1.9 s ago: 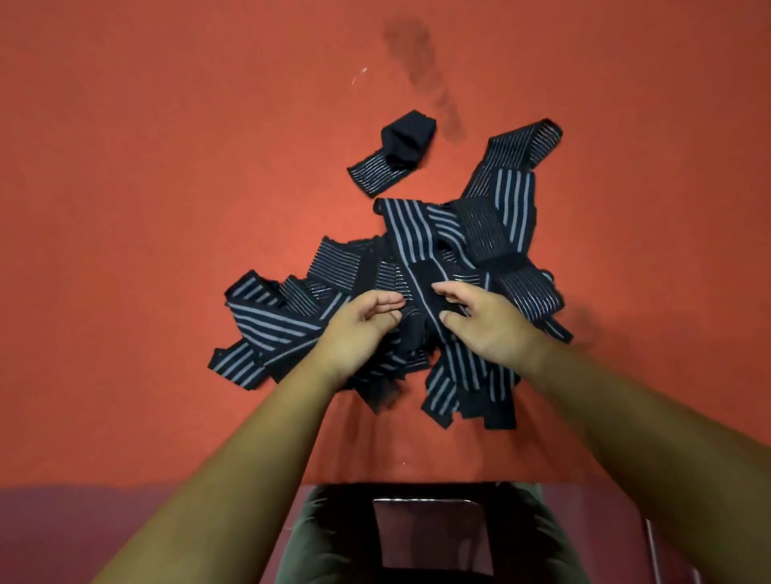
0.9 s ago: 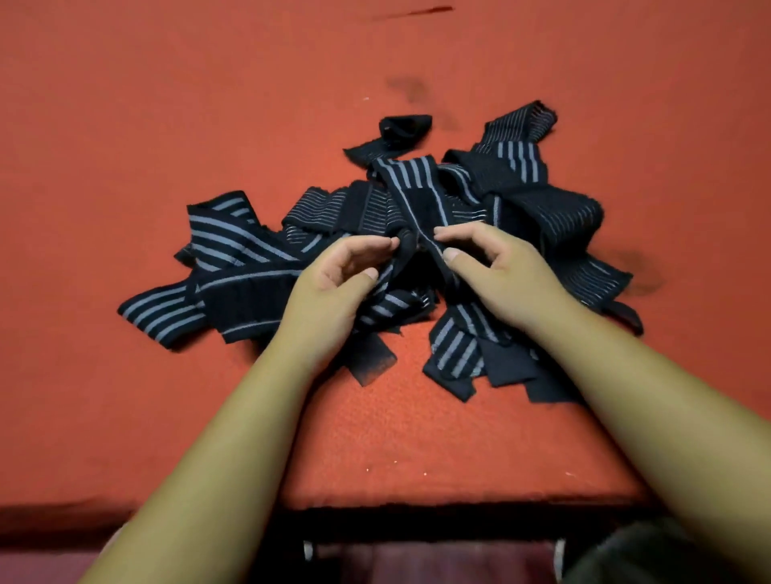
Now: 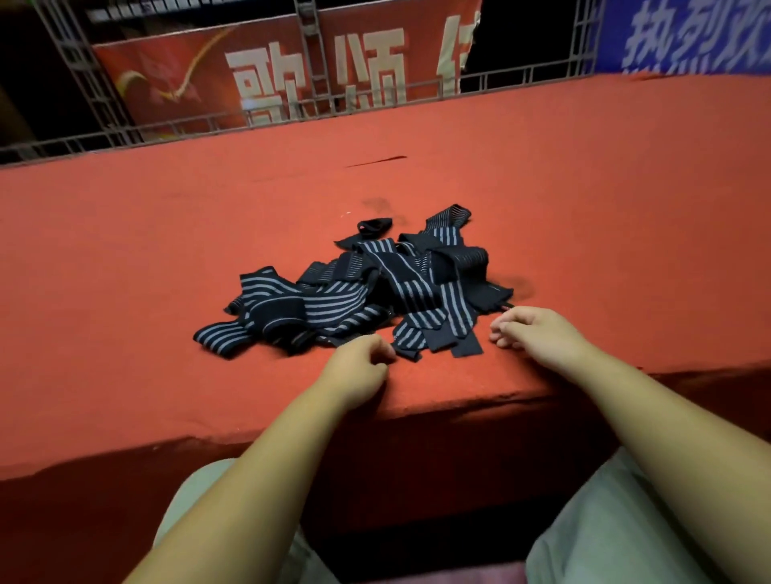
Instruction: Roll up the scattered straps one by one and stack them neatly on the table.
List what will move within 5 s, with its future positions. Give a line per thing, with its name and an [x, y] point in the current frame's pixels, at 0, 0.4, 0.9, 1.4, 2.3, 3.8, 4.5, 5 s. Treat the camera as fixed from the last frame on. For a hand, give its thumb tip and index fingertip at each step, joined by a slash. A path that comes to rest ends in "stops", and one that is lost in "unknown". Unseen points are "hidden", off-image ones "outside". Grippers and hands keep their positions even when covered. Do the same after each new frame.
black strap with thin white stripes: [459, 256] [459, 256] [459, 256] [471, 270] [505, 318] [537, 303] [536, 302] [490, 291]
left hand: [377, 370]/[394, 361] [372, 369]/[388, 365] [419, 319]/[432, 324] [443, 274]/[466, 252] [496, 298]/[508, 296] [440, 267]/[436, 271] [495, 230]/[503, 256] [461, 223]/[456, 202]
right hand: [506, 329]/[496, 334] [516, 324]/[501, 324] [518, 308]/[508, 309] [519, 285]/[506, 281] [505, 261]/[491, 279] [544, 274]/[528, 268] [548, 257]/[513, 248] [516, 213]/[521, 211]

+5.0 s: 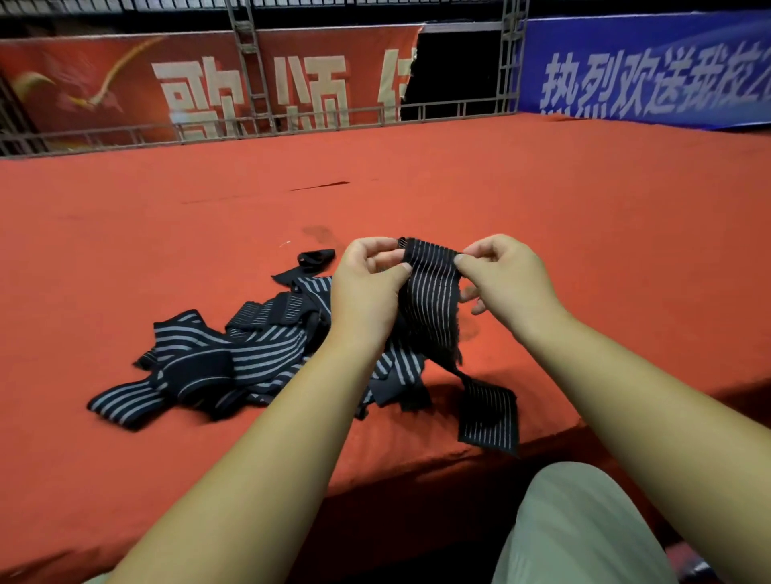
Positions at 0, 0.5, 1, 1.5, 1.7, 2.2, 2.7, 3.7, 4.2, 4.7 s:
black strap with thin white stripes: [436, 331] [378, 281] [382, 255] [353, 301] [360, 308] [363, 313] [366, 311] [322, 249] [319, 299] [320, 356]
black strap with thin white stripes: [311, 263] [311, 263] [311, 263] [311, 263] [311, 263] [311, 263] [321, 250] [262, 187] [275, 103] [290, 192]
left hand: [403, 271]/[397, 249] [369, 132]/[371, 109] [311, 145]/[312, 134] [302, 226]/[307, 224] [273, 256]/[283, 252] [284, 257]/[296, 257] [313, 263]/[325, 254] [218, 106]/[225, 69] [237, 166]/[237, 154] [281, 233]/[283, 230]
right hand: [458, 260]/[463, 257] [417, 87]/[388, 131] [387, 94]/[363, 99] [370, 183]/[357, 189] [366, 212]/[355, 216] [372, 225]/[363, 228] [373, 233]/[366, 240] [327, 104]/[313, 95] [296, 123]/[283, 117] [319, 226]/[302, 219]

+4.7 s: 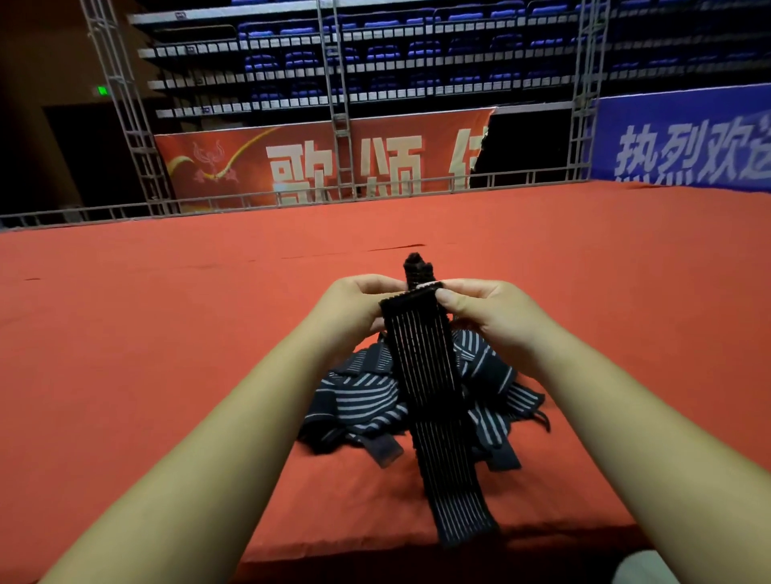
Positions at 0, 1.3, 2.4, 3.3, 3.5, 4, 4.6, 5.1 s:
black strap with thin white stripes: [434, 406] [453, 406] [444, 407] [426, 445] [428, 447] [421, 438] [416, 438] [419, 453]
black strap with thin white stripes: [417, 269] [399, 405] [402, 398] [397, 493] [396, 502] [392, 477] [390, 470] [393, 489]
left hand: [408, 300]/[408, 297] [384, 314]/[398, 294] [373, 266]/[383, 269] [391, 338]/[396, 341] [397, 346]/[400, 347] [401, 358]/[404, 360] [392, 364]/[403, 367] [392, 375]/[397, 370]
right hand: [441, 296]/[427, 290] [451, 286]/[434, 293] [457, 303]/[433, 305] [451, 340]/[437, 337] [449, 350]/[436, 348] [443, 360]/[430, 363] [433, 364]/[420, 370] [433, 361]/[430, 375]

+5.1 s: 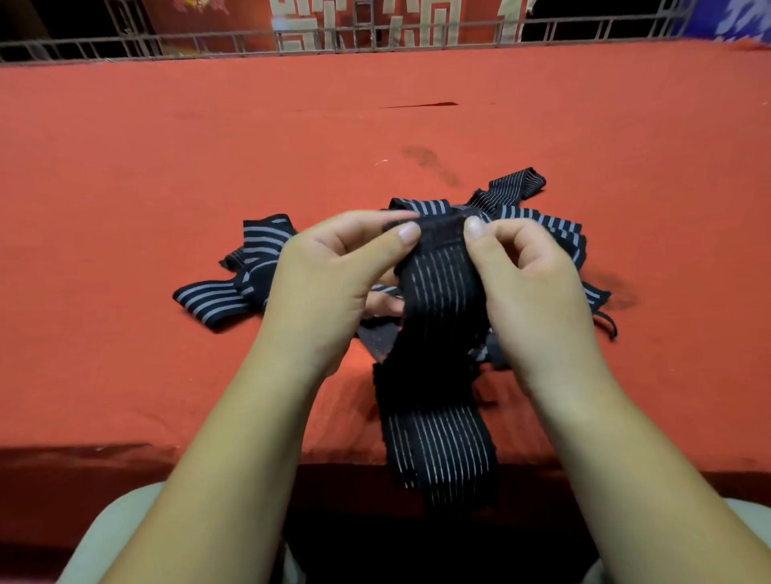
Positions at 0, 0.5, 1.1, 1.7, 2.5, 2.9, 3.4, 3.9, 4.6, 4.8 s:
black strap with thin white stripes: [436, 361] [436, 398] [492, 391] [472, 385] [465, 401] [463, 409] stops
black strap with thin white stripes: [390, 409] [393, 455] [485, 407] [469, 392] [465, 401] [463, 409] stops
left hand: [404, 239]/[412, 232] [365, 267]/[390, 293] [447, 411]/[458, 407] [415, 346]/[426, 338] [450, 300]/[455, 273] [444, 309]/[448, 302] [441, 328]/[445, 310] [437, 320]/[444, 302] [421, 318]/[444, 318] [432, 328]/[437, 314]
right hand: [477, 220]/[466, 246] [445, 283]/[430, 293] [531, 260]/[522, 239] [495, 294]/[485, 270] [502, 308]/[483, 292] [490, 308]/[480, 295] [494, 314]/[488, 299] [495, 319]/[484, 300] [484, 326]/[481, 304] [482, 330]/[480, 307]

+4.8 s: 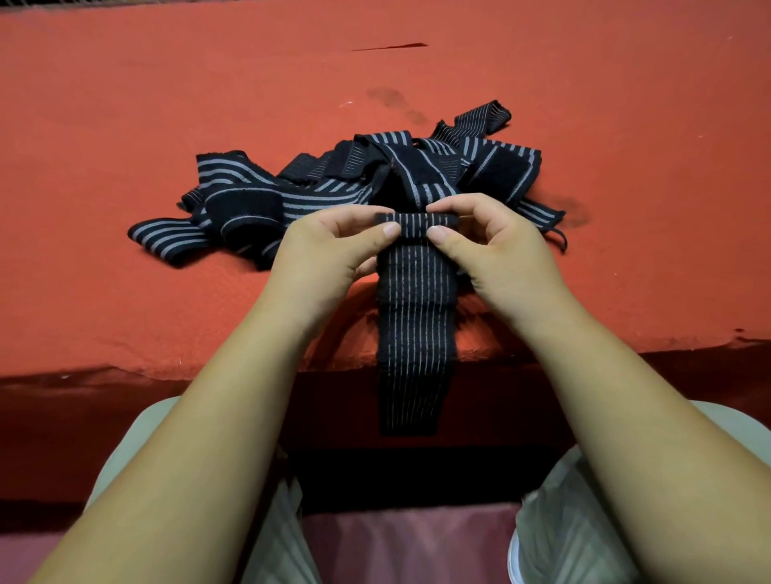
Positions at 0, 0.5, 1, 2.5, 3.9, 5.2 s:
black strap with thin white stripes: [417, 311] [415, 307] [415, 309] [420, 296] stops
black strap with thin white stripes: [417, 311] [415, 307] [415, 309] [420, 296] stops
left hand: [387, 235]/[393, 223] [387, 223]/[396, 214] [391, 229]/[390, 221] [395, 234]/[398, 204] [387, 231]/[389, 218] [388, 221]/[386, 218]
right hand: [435, 234]/[433, 212] [436, 238]/[433, 216] [440, 236]/[431, 212] [439, 229]/[434, 203] [447, 237]/[433, 213] [438, 220]/[418, 218]

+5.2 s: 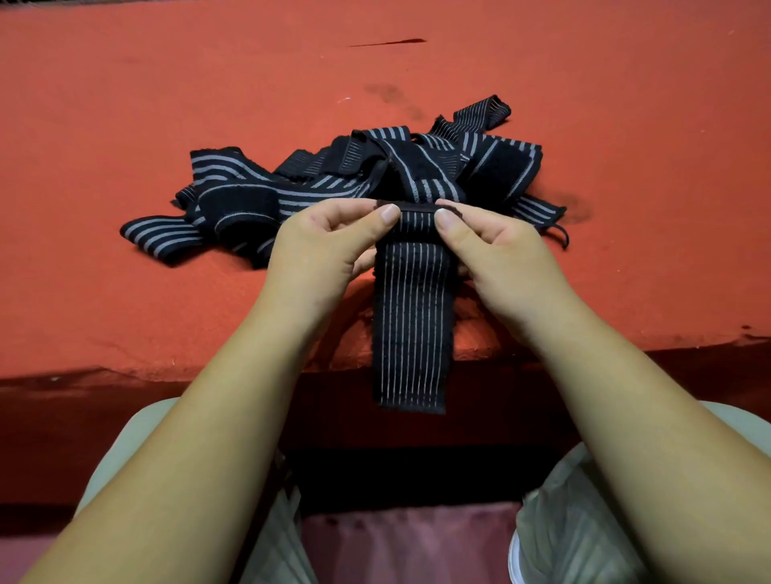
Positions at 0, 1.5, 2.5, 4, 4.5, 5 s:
black strap with thin white stripes: [414, 293] [419, 270] [421, 258] [420, 246] [428, 240] [435, 226]
black strap with thin white stripes: [414, 293] [419, 270] [421, 258] [420, 246] [428, 240] [435, 226]
left hand: [387, 217]/[385, 214] [388, 217]/[384, 201] [388, 238]/[394, 213] [395, 235]/[387, 213] [396, 228]/[404, 217] [406, 233]/[403, 214]
right hand: [439, 215]/[418, 214] [449, 215]/[438, 218] [444, 223]/[443, 201] [444, 228]/[437, 196] [456, 237]/[451, 204] [461, 211]/[449, 202]

